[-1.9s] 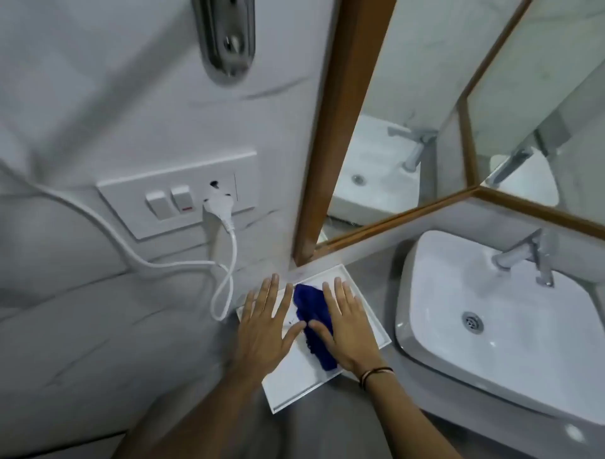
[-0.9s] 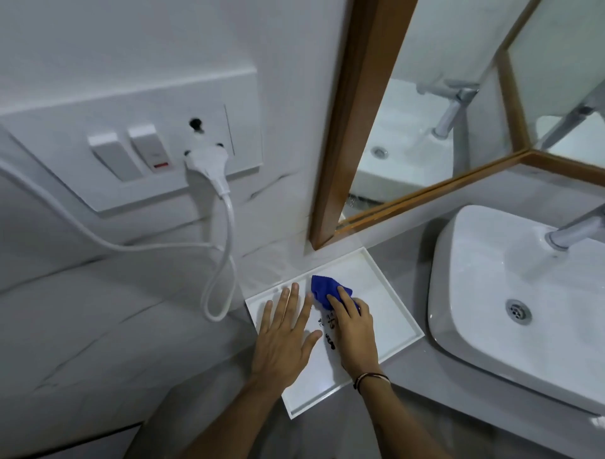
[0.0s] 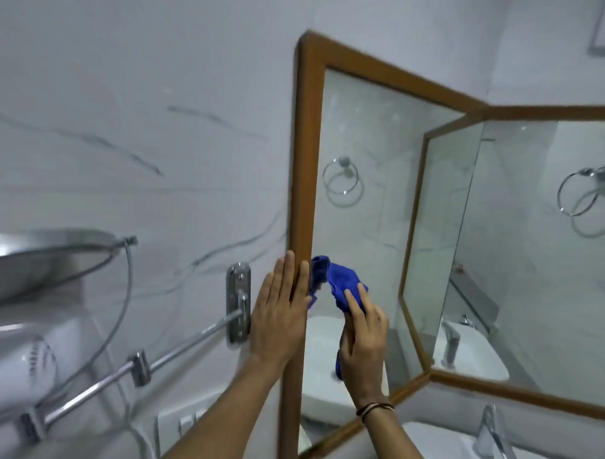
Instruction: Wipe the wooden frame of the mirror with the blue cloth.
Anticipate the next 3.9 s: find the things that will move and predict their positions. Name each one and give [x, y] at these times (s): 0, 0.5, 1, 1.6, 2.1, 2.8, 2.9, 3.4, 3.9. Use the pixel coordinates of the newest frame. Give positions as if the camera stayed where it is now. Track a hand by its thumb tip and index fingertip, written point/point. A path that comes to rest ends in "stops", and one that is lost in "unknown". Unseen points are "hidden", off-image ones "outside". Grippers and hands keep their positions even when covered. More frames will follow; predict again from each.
blue cloth: [346, 288] [369, 135] [404, 92] [417, 97] [379, 95] [353, 92] [375, 88] [333, 103] [331, 113]
left hand: [304, 285]/[293, 251] [319, 104]/[305, 51] [316, 83]/[305, 28] [321, 53]/outside [327, 51]/[340, 3] [330, 46]/outside [329, 47]/outside [329, 42]/outside [328, 45]/outside
right hand: [350, 315]/[352, 286] [364, 172]/[373, 141] [385, 116]/[393, 97] [392, 116]/[403, 99] [370, 122]/[382, 100] [359, 118]/[367, 88] [370, 113]/[380, 90] [331, 135]/[335, 96] [324, 142]/[330, 108]

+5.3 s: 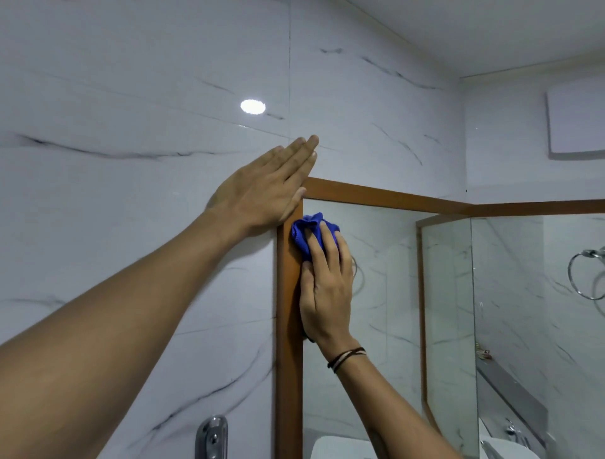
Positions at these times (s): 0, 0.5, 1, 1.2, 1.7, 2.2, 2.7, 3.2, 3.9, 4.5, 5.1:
blue cloth: [312, 234] [316, 270] [314, 279] [312, 307] [331, 212] [334, 209] [313, 228] [310, 246] [315, 291] [313, 325] [313, 377]
left hand: [302, 183]/[311, 142] [292, 250]/[282, 207] [290, 253]/[279, 212] [289, 255]/[279, 214] [289, 203]/[283, 163] [288, 201]/[283, 162] [284, 206]/[280, 166] [286, 210]/[282, 169] [290, 255]/[279, 214] [292, 315]/[281, 274] [294, 347]/[279, 309]
right hand: [310, 263]/[314, 229] [310, 301]/[316, 265] [307, 308]/[317, 270] [308, 339]/[315, 299] [334, 227]/[339, 205] [330, 224]/[338, 203] [312, 261]/[315, 228] [306, 272]/[308, 238] [308, 325]/[319, 287] [310, 357]/[322, 319] [308, 399]/[315, 360]

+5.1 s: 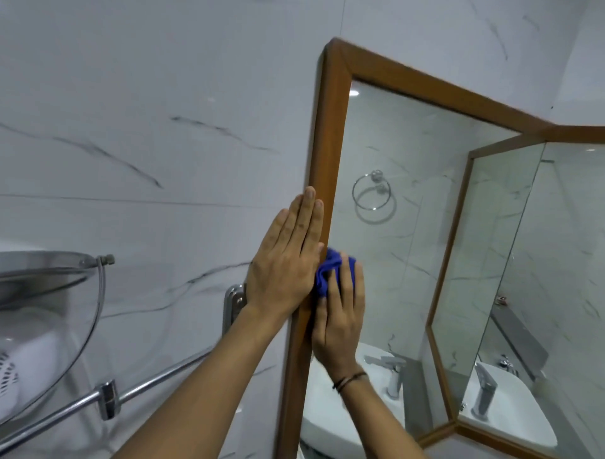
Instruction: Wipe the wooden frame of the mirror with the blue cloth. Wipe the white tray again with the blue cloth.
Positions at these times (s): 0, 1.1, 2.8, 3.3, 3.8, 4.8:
blue cloth: [334, 271] [326, 330] hidden hidden [310, 445] outside
left hand: [319, 239]/[310, 200] [310, 277]/[303, 244] [302, 396]/[287, 370] unknown
right hand: [326, 288]/[338, 256] [322, 351]/[332, 321] unknown

